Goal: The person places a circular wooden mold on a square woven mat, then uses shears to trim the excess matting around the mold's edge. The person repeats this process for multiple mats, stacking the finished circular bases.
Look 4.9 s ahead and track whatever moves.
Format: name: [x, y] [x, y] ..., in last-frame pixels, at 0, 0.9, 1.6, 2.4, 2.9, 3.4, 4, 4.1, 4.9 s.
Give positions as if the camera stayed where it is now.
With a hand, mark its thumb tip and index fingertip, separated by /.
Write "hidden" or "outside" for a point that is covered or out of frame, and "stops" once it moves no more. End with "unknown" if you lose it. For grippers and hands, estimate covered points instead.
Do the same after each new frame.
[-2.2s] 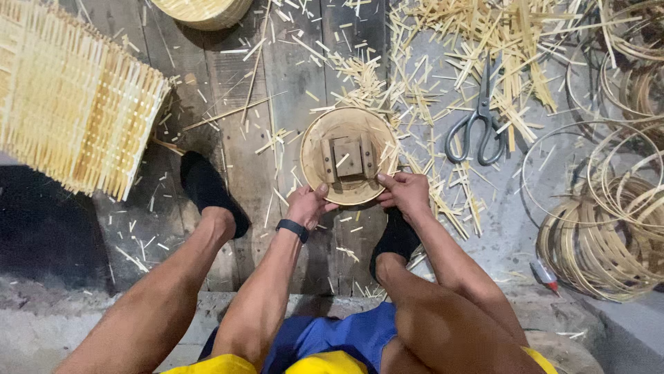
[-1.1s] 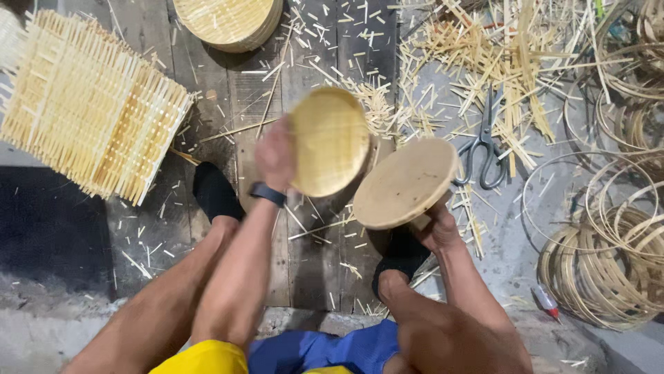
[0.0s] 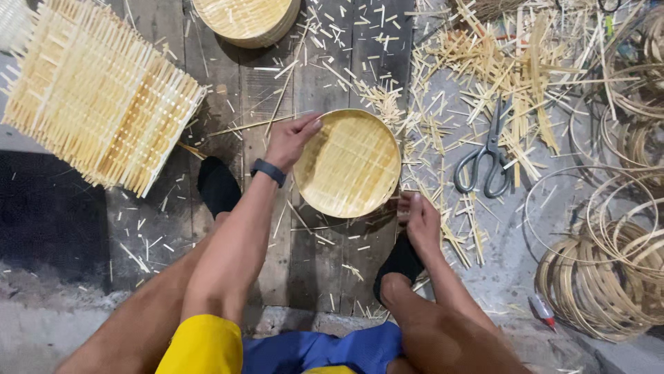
round woven bamboo tray: [347, 163] outside outside stops
round wooden mold: [390, 173] [361, 165] [361, 165] hidden hidden hidden hidden hidden hidden
woven bamboo mat: [102, 96] [102, 96] [102, 96] [345, 164] [362, 163] [378, 157] stops
thin bamboo hoop: [583, 220] hidden hidden hidden hidden [639, 223] [522, 230] [489, 175] [408, 209]
left hand: [323, 121]/[326, 111] [263, 36]/[275, 20] [259, 49]/[242, 5] [353, 216]/[364, 193] [311, 160]/[307, 158] [314, 157]/[291, 139] [423, 114]/[448, 116] [397, 116]/[420, 124] [331, 135]/[335, 163]
right hand: [416, 197]/[402, 197] [405, 215]/[403, 216] [400, 215]/[398, 214] [438, 180]/[415, 176] [409, 172]/[412, 166] [549, 247]/[575, 240] [518, 271]/[521, 255] [548, 278]/[561, 259] [547, 146]/[507, 179]

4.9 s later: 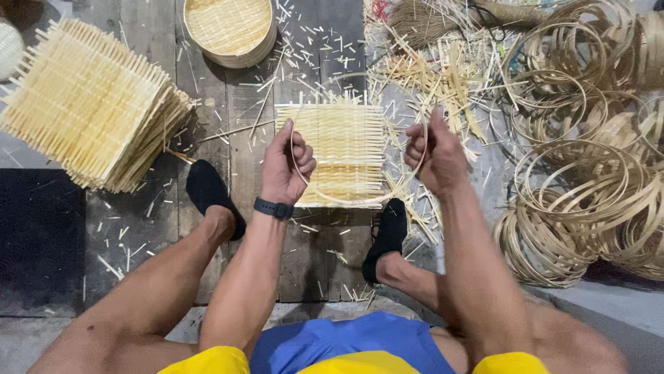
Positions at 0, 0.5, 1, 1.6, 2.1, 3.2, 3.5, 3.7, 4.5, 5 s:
woven bamboo mat: [331, 155] [331, 155] [331, 155] [331, 155] [322, 158] [323, 158] [319, 162] [322, 153] [326, 149] [322, 161]
thin bamboo hoop: [358, 145] [334, 110] [342, 171] [329, 163] [320, 162] [320, 164] [318, 169] [326, 163] stops
left hand: [291, 125]/[296, 146] [301, 129]/[307, 153] [282, 119]/[290, 136] [265, 133]/[276, 138] [278, 162]/[270, 157] [280, 165]/[273, 162] [279, 167]/[271, 164] [317, 132]/[315, 118] [319, 117]/[319, 117] [319, 115]/[314, 124]
right hand: [440, 107]/[423, 137] [422, 119]/[405, 114] [411, 124]/[392, 143] [388, 134]/[382, 135] [359, 157]/[365, 148] [362, 162]/[367, 155] [355, 166]/[360, 156] [306, 215]/[311, 162] [299, 203]/[298, 169] [331, 119]/[331, 127]

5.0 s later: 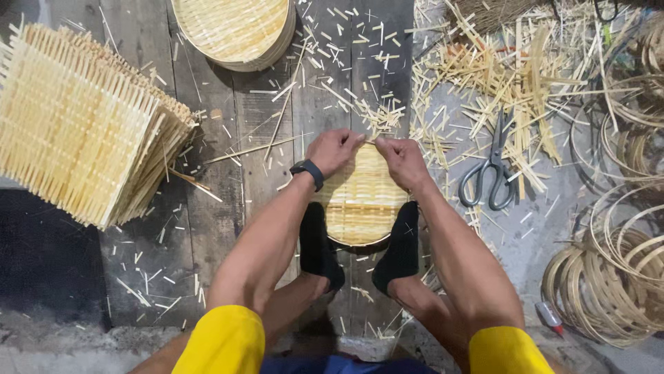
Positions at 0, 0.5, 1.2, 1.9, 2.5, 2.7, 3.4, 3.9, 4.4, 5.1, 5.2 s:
round wooden mold: hidden hidden hidden [370, 193] [368, 203] [371, 202] [371, 203] [378, 209] [379, 211] [372, 212] [373, 211]
woven bamboo mat: [362, 191] [362, 190] [412, 179] [366, 197] [363, 205] [367, 203] [368, 203] [373, 210] stops
thin bamboo hoop: [362, 192] [362, 191] [411, 181] [368, 196] [366, 204] [368, 203] [370, 203] [375, 210] [378, 212] [371, 212] [372, 211]
large metal shears: [494, 160] [494, 160] [494, 160] [488, 164] [470, 227] [461, 212] [432, 189] [422, 185] [419, 181] [427, 189] [430, 190]
left hand: [362, 137]/[355, 143] [345, 138]/[340, 148] [389, 191]/[376, 172] [397, 212]/[361, 172] [383, 221]/[384, 196] [384, 229]/[387, 202] [384, 223]/[374, 174] [371, 236]/[395, 186] [379, 230]/[376, 179] [360, 236]/[392, 188] [370, 236]/[386, 182]
right hand: [376, 142]/[376, 148] [360, 132]/[366, 145] [568, 207]/[569, 205] [469, 197]/[487, 188] [451, 236]/[464, 247] [444, 228]/[461, 220] [439, 206]/[454, 193] [433, 203]/[451, 184] [433, 196]/[450, 182] [444, 202]/[456, 187] [438, 208]/[458, 186]

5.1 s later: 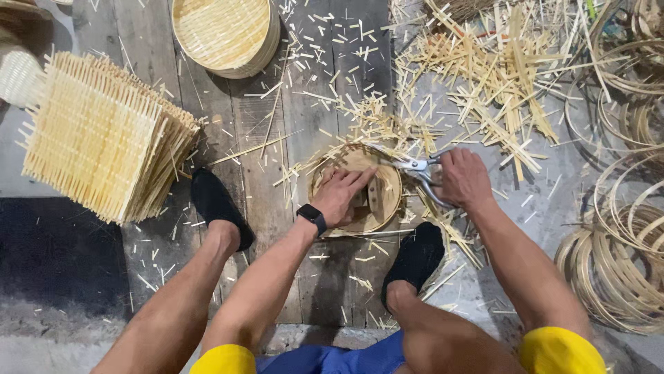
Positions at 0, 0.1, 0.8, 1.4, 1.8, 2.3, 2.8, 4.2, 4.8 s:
woven bamboo mat: [356, 189] [356, 188] [355, 190] [352, 192] [356, 190] [355, 191] [353, 190] [351, 200] [357, 203]
thin bamboo hoop: [356, 189] [356, 188] [356, 190] [352, 192] [356, 190] [355, 191] [353, 190] [351, 200] [357, 203]
large metal shears: [417, 166] [418, 167] [409, 159] [405, 162] [408, 165] [408, 164] [412, 167] [467, 151] [467, 151]
left hand: [349, 213]/[373, 164] [358, 213]/[366, 158] [371, 215]/[370, 178] [363, 223]/[367, 179] [370, 215]/[358, 162] [375, 208]/[355, 161] [381, 205]/[358, 164] [354, 165]/[346, 152] [368, 164]/[364, 155]
right hand: [436, 179]/[448, 162] [429, 185]/[448, 161] [424, 178]/[440, 156] [422, 175]/[432, 160] [426, 176]/[434, 162] [428, 172]/[434, 163] [432, 178]/[438, 167] [411, 192]/[423, 181] [391, 195]/[396, 195]

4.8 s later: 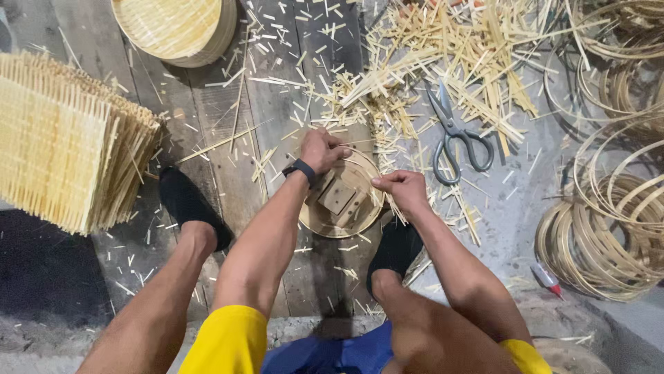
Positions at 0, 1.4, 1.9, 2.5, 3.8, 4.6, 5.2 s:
round wooden mold: [339, 193] [330, 180] [345, 165] [391, 177] [346, 178] stops
woven bamboo mat: [339, 193] [329, 181] [335, 162] [273, 148] [314, 161] outside outside
thin bamboo hoop: [339, 193] [329, 181] [335, 162] [273, 148] [314, 161] outside outside
square woven bamboo mat: [44, 143] [44, 143] [44, 143] [44, 143] [44, 143] [44, 143] [28, 131]
left hand: [348, 152]/[343, 143] [319, 215]/[323, 210] [320, 186]/[312, 163] [210, 136]/[226, 151] [342, 209]/[348, 188] [192, 63]/[192, 38] [114, 144]/[48, 118]
right hand: [374, 183]/[379, 183] [366, 194]/[367, 201] [338, 186]/[374, 158] [404, 185]/[389, 172] [402, 202]/[390, 206] [405, 197]/[393, 204] [389, 191]/[378, 193]

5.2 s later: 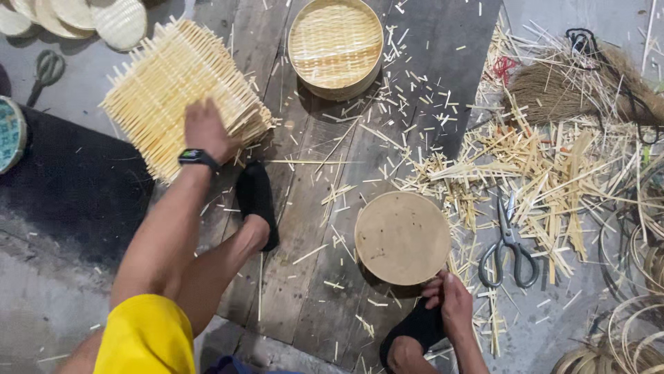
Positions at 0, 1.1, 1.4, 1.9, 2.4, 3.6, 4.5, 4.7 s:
square woven bamboo mat: [181, 99] [192, 105] [180, 104] [393, 240] [338, 172] [239, 178] stops
square woven bamboo mat: hidden hidden hidden [440, 192] [419, 218] [395, 224] [404, 225] [404, 225]
left hand: [238, 137]/[207, 97] [233, 178]/[217, 150] [178, 133]/[182, 111] [352, 286]/[377, 278] [285, 192]/[296, 183] [345, 223]/[344, 213] [337, 190]/[320, 171] [342, 195]/[327, 177]
right hand: [449, 276]/[433, 273] [424, 266]/[408, 271] [438, 266]/[420, 265] [454, 245]/[439, 251] [464, 250]/[452, 250] [436, 246]/[447, 241] [580, 360]/[601, 362] [574, 352]/[588, 354]

